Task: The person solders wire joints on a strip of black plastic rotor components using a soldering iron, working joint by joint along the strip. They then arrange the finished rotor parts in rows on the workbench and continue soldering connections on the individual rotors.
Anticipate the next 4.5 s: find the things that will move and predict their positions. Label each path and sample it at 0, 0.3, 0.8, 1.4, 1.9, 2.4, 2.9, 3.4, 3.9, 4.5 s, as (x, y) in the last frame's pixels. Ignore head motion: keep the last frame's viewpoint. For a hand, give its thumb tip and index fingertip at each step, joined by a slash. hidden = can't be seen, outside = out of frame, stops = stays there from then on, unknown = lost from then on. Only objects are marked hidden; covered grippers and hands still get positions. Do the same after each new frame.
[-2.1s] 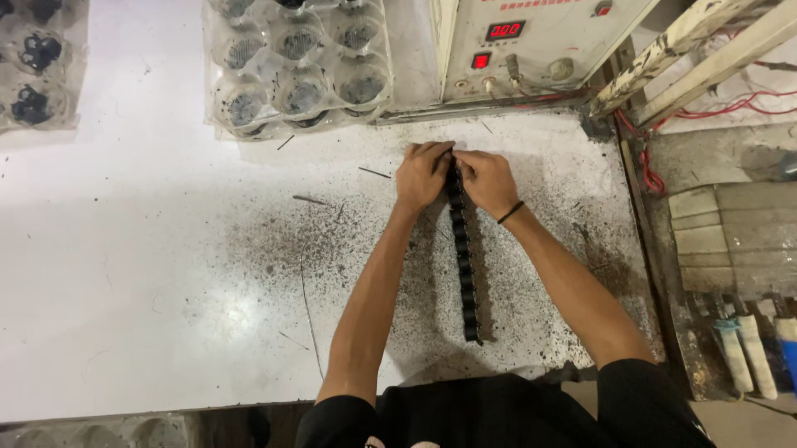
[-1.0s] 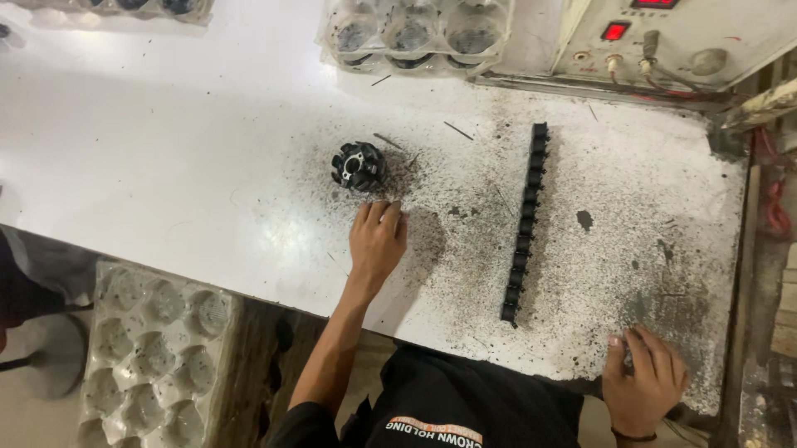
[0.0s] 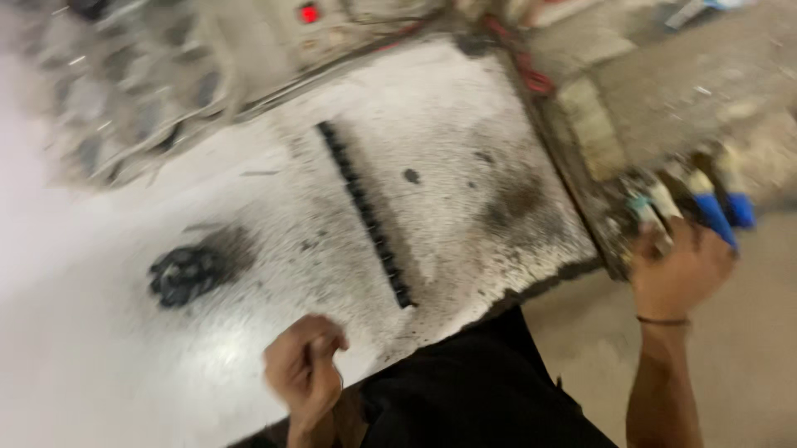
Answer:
white-handled soldering iron: (663, 199) (688, 187) (681, 182) (661, 259) (371, 252) (465, 270) (451, 319) (452, 320) (443, 324) (431, 324)
thin solder wire: hidden (374, 357) (418, 343) (465, 328) (435, 300) (408, 275) (403, 316) (410, 320) (417, 320) (422, 322)
left hand: (324, 317)/(337, 317) (336, 290)/(348, 289) (218, 309)/(229, 298) (433, 336)/(448, 330) (462, 258)/(469, 254) (396, 301)/(394, 280) (418, 319)/(418, 304) (428, 318)/(422, 308) (430, 316)/(427, 305) (436, 315)/(432, 305)
right hand: (652, 234)/(666, 228) (647, 238)/(666, 234) (662, 233)/(676, 228) (677, 278)/(692, 270) (482, 307)/(473, 292) (543, 271)/(528, 250) (535, 335)/(535, 314) (533, 329)/(538, 313) (526, 334)/(534, 319) (520, 332)/(529, 319)

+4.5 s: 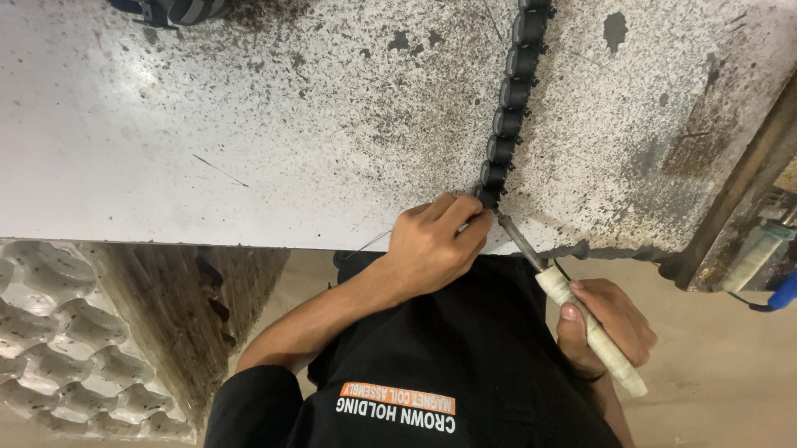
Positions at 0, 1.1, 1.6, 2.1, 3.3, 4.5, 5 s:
white-handled soldering iron: (567, 299) (601, 282) (583, 274) (579, 277) (615, 251) (588, 260) (584, 262)
thin solder wire: (461, 227) (467, 192) (464, 196) (470, 198) (379, 229) hidden hidden
left hand: (481, 227)/(487, 215) (470, 209)/(479, 191) (479, 207)/(490, 192) (488, 201)/(493, 191) (480, 230)/(490, 204) (485, 184)/(495, 171) (496, 184)/(505, 172)
right hand: (572, 298)/(581, 285) (613, 296)/(631, 282) (593, 279)/(599, 263) (583, 282)/(595, 264) (648, 270)/(635, 246) (593, 268)/(605, 252) (587, 262)/(599, 248)

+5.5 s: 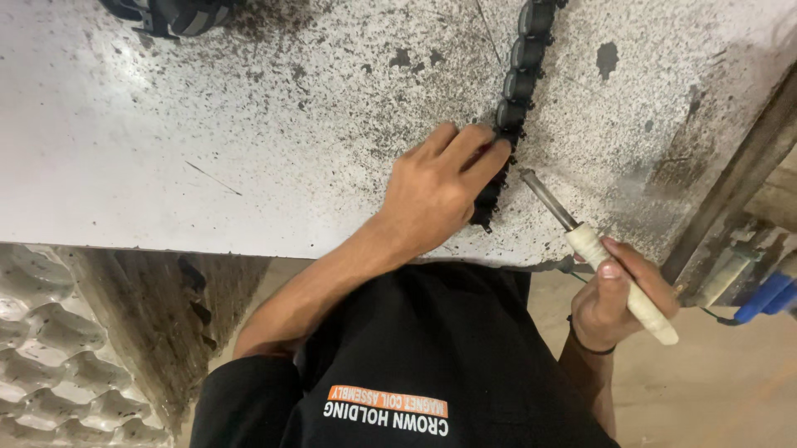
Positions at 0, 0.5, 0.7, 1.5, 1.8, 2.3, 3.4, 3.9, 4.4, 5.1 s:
white-handled soldering iron: (595, 253) (589, 247) (583, 249) (606, 230) (604, 223) (598, 224) (617, 195) (612, 192) (608, 190) (632, 156)
thin solder wire: hidden hidden hidden hidden hidden hidden (524, 100) hidden hidden (535, 67)
left hand: (471, 166)/(503, 143) (487, 175)/(501, 164) (495, 176)/(505, 164) (494, 137)/(518, 124) (488, 151)/(507, 134) (501, 155)/(514, 133) (493, 109)/(518, 93) (505, 127)/(522, 103) (521, 112)/(526, 98) (509, 81)/(530, 64)
right hand: (613, 267)/(644, 259) (602, 256)/(609, 245) (591, 256)/(601, 244) (621, 245)/(645, 244) (622, 239)/(653, 233) (601, 226)/(615, 212) (639, 209)/(657, 196) (621, 194)/(627, 184) (618, 195)/(629, 181) (653, 169)/(658, 151)

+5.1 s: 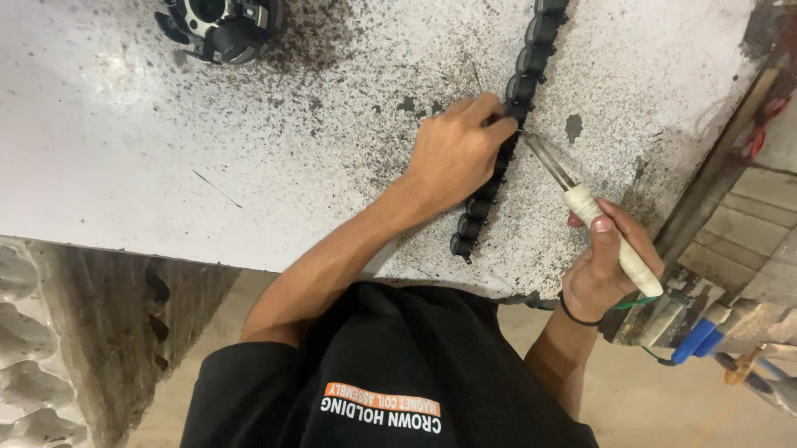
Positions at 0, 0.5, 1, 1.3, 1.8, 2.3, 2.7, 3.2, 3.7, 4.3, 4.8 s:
white-handled soldering iron: (588, 210) (588, 210) (585, 209) (598, 204) (601, 184) (601, 184) (599, 179) (616, 160) (615, 153) stops
thin solder wire: (513, 128) hidden hidden hidden (523, 104) (527, 92) (531, 81) (537, 66) hidden hidden hidden
left hand: (492, 137)/(509, 126) (500, 143)/(513, 129) (504, 138)/(514, 128) (517, 133)/(547, 122) (499, 111)/(514, 101) (509, 119)/(523, 104) (516, 113)/(526, 97) (513, 50)/(548, 25) (513, 87)/(526, 76) stops
right hand: (604, 222)/(608, 208) (598, 214)/(602, 203) (591, 212)/(597, 203) (615, 216)/(635, 205) (615, 195)/(623, 184) (608, 184)/(614, 170) (601, 185)/(611, 170) (634, 168)/(634, 153) (626, 160)/(628, 142) (620, 149)/(625, 135) (626, 157)/(632, 140)

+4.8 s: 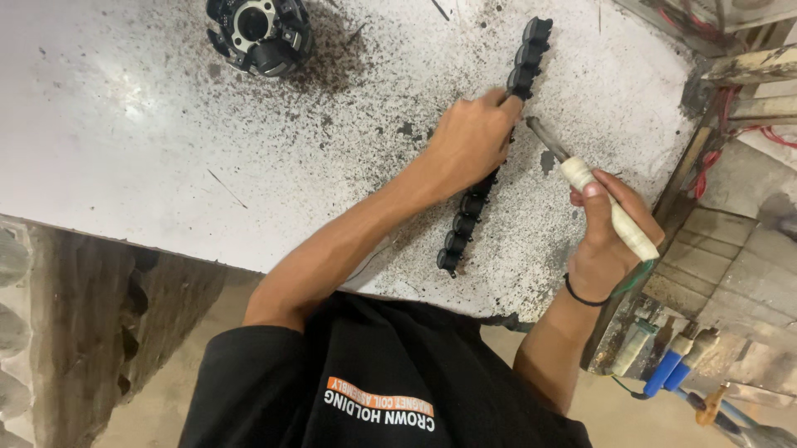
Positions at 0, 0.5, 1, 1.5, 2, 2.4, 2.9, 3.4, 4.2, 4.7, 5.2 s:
white-handled soldering iron: (585, 183) (594, 165) (596, 161) (594, 157) (593, 156) (606, 160) (608, 135) (607, 133) (603, 129) (616, 113) (614, 108)
thin solder wire: hidden (522, 91) hidden hidden hidden hidden (534, 63) hidden hidden hidden hidden
left hand: (498, 130)/(511, 116) (500, 92)/(519, 78) (508, 104)/(518, 93) (510, 107)/(522, 95) (518, 99)/(522, 93) (524, 95)/(529, 92) (506, 70)/(526, 54) (514, 80)/(527, 68) (519, 78)/(528, 65) unknown
right hand: (592, 187)/(597, 174) (606, 167)/(606, 154) (605, 163)/(607, 151) (600, 155)/(604, 144) (599, 153)/(602, 144) (618, 159)/(616, 147) (623, 138)/(621, 127) (617, 134)/(619, 121) (614, 129)/(614, 115) (634, 115)/(629, 102) (629, 106)/(627, 94)

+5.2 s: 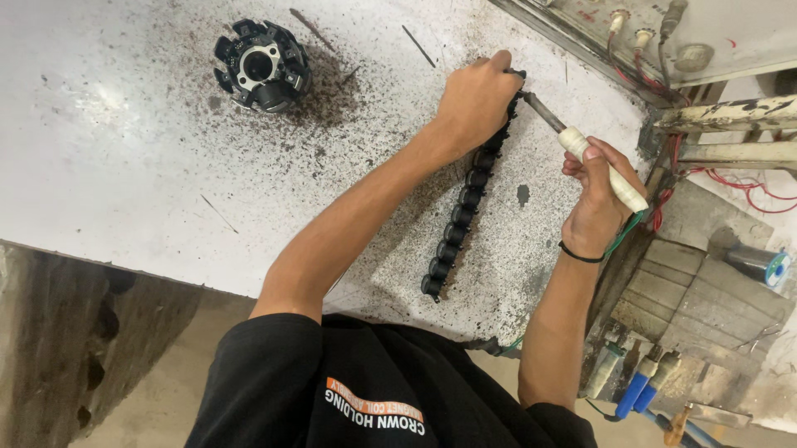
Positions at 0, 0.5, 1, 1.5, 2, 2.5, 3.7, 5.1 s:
white-handled soldering iron: (580, 149) (581, 146) (580, 146) (579, 166) (577, 163) (586, 155) (575, 335) (602, 350)
blue-handled soldering iron: (641, 380) (641, 380) (641, 380) (641, 380) (641, 380) (641, 380) (641, 380) (622, 412)
left hand: (497, 98)/(504, 93) (501, 101)/(514, 88) (505, 102)/(516, 90) (484, 115)/(501, 99) (492, 121)/(502, 111) (492, 114)/(495, 110) (443, 220)/(467, 209) (465, 358)/(480, 359)
right hand: (593, 149)/(591, 138) (592, 146)/(590, 134) (588, 145)/(588, 134) (592, 170)/(589, 158) (584, 166)/(585, 155) (594, 156)/(593, 144) (577, 346)/(589, 339) (590, 401)/(605, 410)

